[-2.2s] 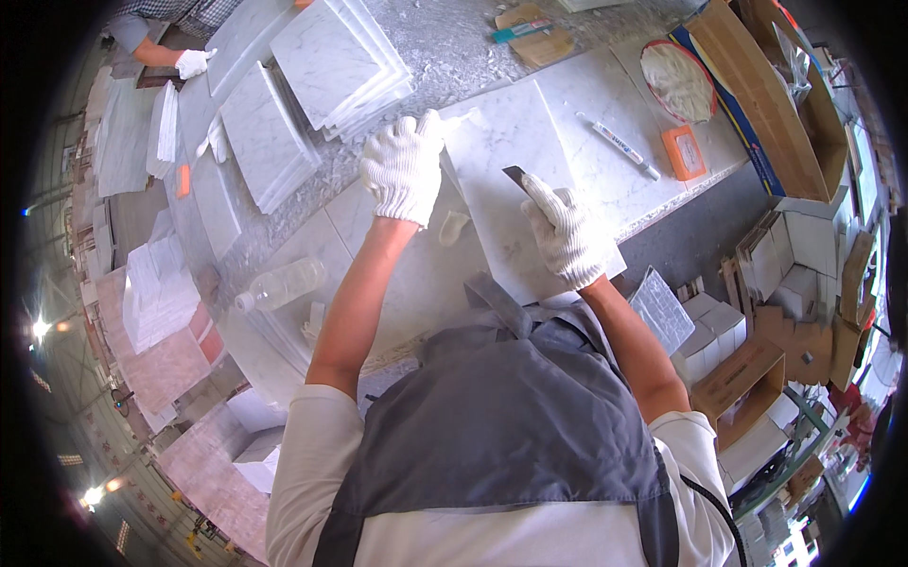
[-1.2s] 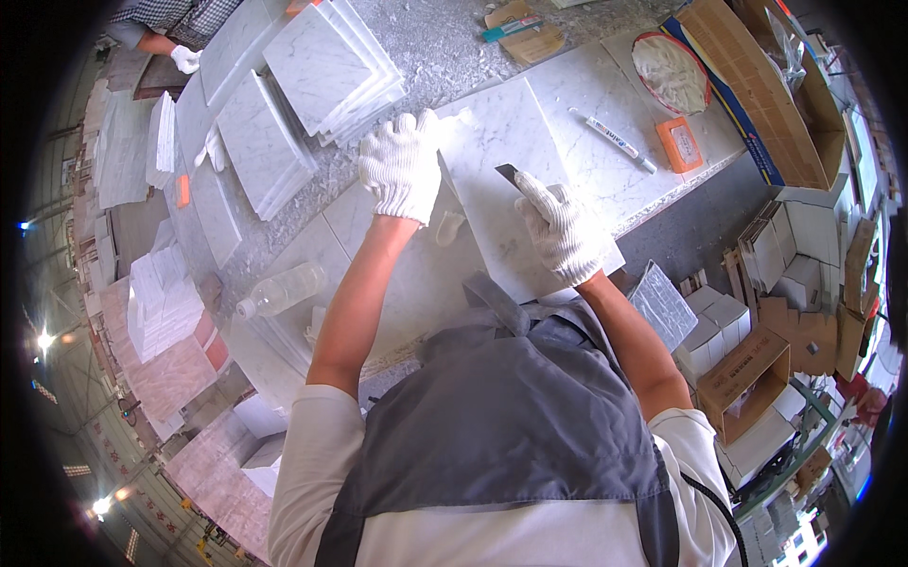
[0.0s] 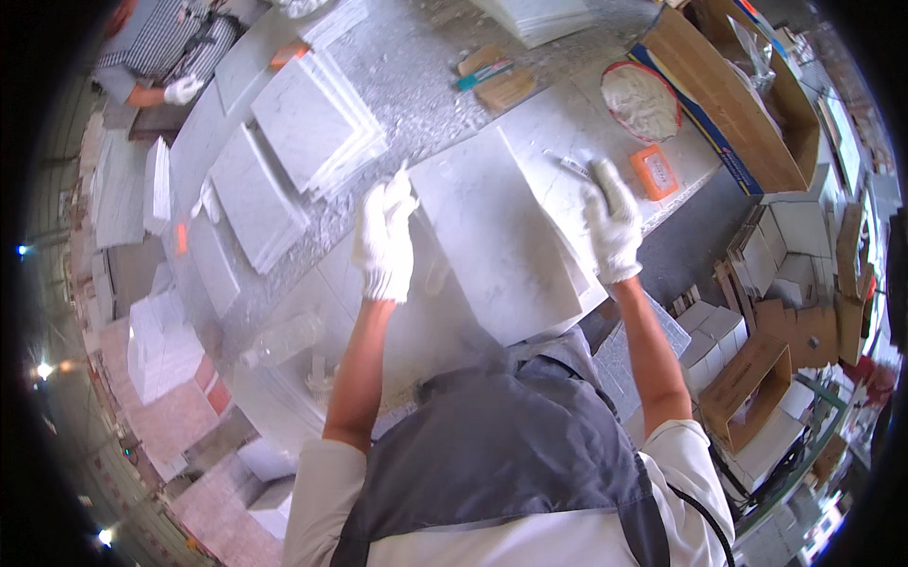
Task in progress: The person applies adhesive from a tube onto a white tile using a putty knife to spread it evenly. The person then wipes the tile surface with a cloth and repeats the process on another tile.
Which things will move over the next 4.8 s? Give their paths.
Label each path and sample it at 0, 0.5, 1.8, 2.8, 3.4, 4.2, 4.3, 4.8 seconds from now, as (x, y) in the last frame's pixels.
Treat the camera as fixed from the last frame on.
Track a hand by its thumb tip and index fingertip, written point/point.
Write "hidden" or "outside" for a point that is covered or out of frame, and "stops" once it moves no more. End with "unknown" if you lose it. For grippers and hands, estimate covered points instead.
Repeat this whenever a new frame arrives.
small white glue bottle: (396, 193) (412, 221) (412, 225) (409, 249) (407, 250) (406, 248) (409, 247) (417, 244)
metal putty knife blade: (580, 170) (663, 116) (654, 131) (491, 212) (471, 210) (478, 214) (473, 208) (491, 224)
left hand: (406, 200)/(393, 180) (424, 226)/(405, 205) (425, 233)/(403, 213) (424, 259)/(400, 239) (425, 260)/(401, 241) (418, 256)/(398, 238) (421, 255)/(401, 237) (428, 256)/(407, 234)
right hand: (590, 189)/(598, 166) (661, 126)/(664, 117) (653, 146)/(655, 132) (498, 236)/(494, 207) (485, 234)/(477, 208) (489, 238)/(481, 211) (487, 236)/(480, 210) (503, 263)/(499, 223)

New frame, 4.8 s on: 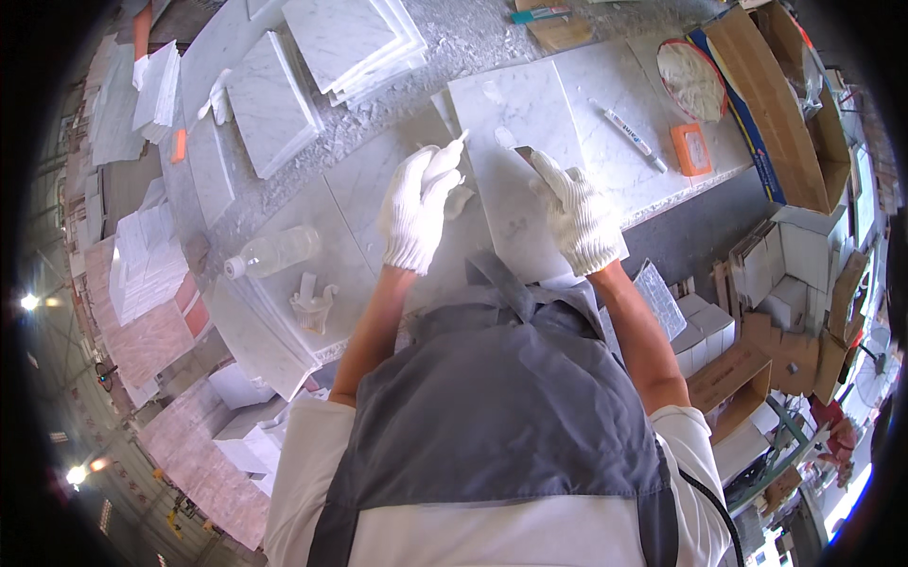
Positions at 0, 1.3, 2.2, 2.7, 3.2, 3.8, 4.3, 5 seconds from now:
small white glue bottle: (444, 162) (461, 152) (461, 151) (435, 153) (470, 168) (494, 199) (492, 197) (508, 190)
metal putty knife blade: (528, 156) (524, 173) (525, 172) (602, 219) (647, 211) (692, 102) (687, 102) (658, 149)
left hand: (454, 177)/(435, 150) (464, 163)/(459, 151) (460, 164)/(464, 146) (448, 167)/(433, 145) (493, 180)/(474, 160) (506, 206)/(492, 190) (504, 207)/(491, 189) (520, 199)/(507, 183)
right hand: (532, 199)/(536, 157) (531, 222)/(536, 175) (532, 219)/(539, 175) (598, 241)/(612, 213) (645, 227)/(655, 210) (693, 113)/(698, 100) (687, 108)/(689, 95) (660, 170)/(664, 149)

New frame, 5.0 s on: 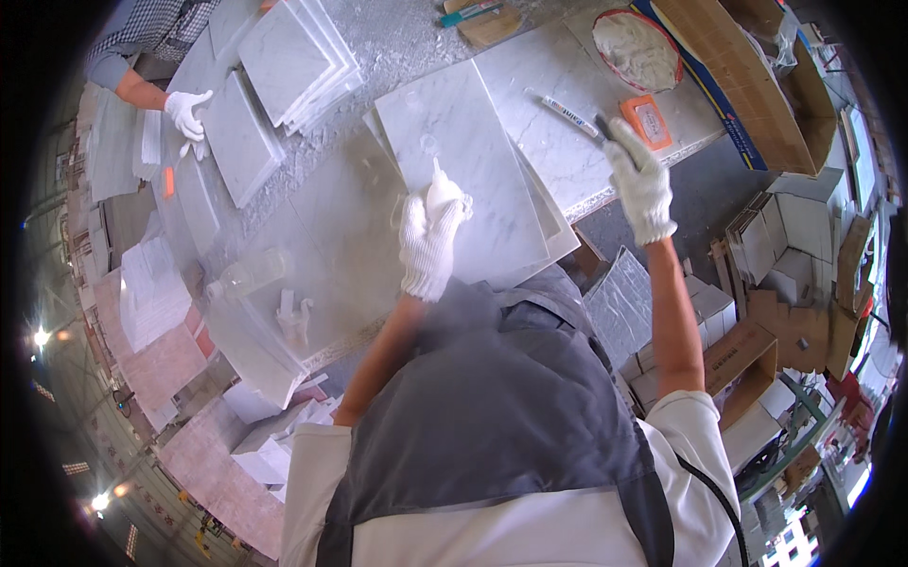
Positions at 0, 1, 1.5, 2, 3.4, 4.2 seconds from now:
small white glue bottle: (443, 194) (448, 187) (447, 187) (447, 184) (467, 179) (471, 177)
metal putty knife blade: (604, 129) (539, 179) (527, 174) (533, 184) (536, 206) (534, 206)
left hand: (455, 201)/(443, 188) (461, 197)/(449, 183) (462, 197)/(447, 181) (461, 197)/(447, 180) (467, 194)/(466, 174) (471, 186)/(463, 173)
right hand: (608, 150)/(613, 128) (545, 202)/(547, 173) (533, 193)/(536, 168) (546, 210)/(540, 186) (537, 233)/(543, 203) (533, 232)/(540, 205)

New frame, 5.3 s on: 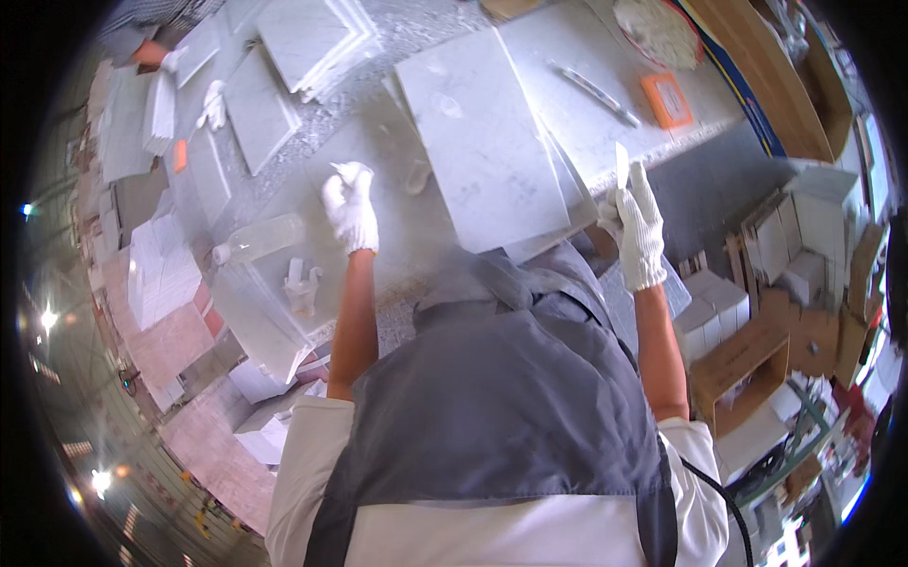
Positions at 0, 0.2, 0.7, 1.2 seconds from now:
metal putty knife blade: (621, 166) (612, 165) (623, 144) (600, 133)
left hand: (364, 170)/(355, 168) (370, 181)/(358, 180) (387, 217)/(349, 213) (448, 83)/(416, 44)
right hand: (623, 190)/(631, 166) (609, 190)/(610, 169) (612, 163)/(602, 160) (601, 160)/(593, 156)

